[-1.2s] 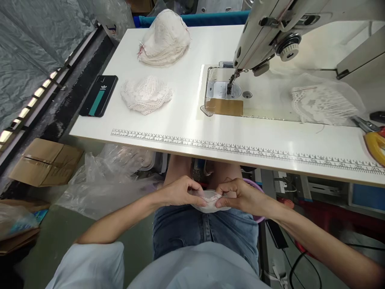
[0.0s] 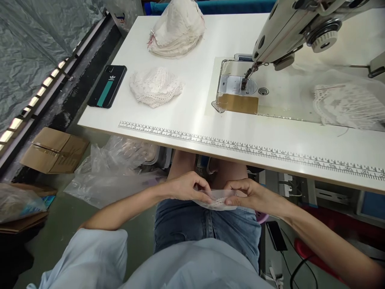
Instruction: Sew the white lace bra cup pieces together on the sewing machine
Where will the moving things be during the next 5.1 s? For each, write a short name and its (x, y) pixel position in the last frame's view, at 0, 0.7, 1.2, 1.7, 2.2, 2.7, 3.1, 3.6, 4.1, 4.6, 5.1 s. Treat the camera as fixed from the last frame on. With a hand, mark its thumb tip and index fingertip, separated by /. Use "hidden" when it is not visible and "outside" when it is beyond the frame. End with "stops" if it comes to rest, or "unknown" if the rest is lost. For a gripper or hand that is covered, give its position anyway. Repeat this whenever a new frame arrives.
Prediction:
white lace and mesh bra cup piece: (218, 199) (214, 202) (218, 201) (210, 199) (204, 198) (200, 195) (202, 193) (204, 193) (205, 192) (202, 194) (202, 192)
left hand: (215, 204)/(211, 202) (207, 204)/(211, 201) (207, 204)/(213, 198) (203, 204)/(208, 196) (196, 197)/(203, 193) (188, 193)/(200, 191) (199, 202)/(204, 192) (199, 202)/(205, 191) (207, 197)/(204, 196) (202, 202)/(201, 196) (202, 196)/(201, 193)
right hand: (224, 201)/(226, 205) (227, 200)/(229, 204) (224, 199)/(227, 203) (219, 198)/(224, 203) (213, 196)/(218, 202) (206, 194)/(211, 199) (204, 192)/(213, 198) (203, 197)/(214, 200) (205, 195)/(212, 197) (207, 197)/(211, 198) (209, 197)/(209, 197)

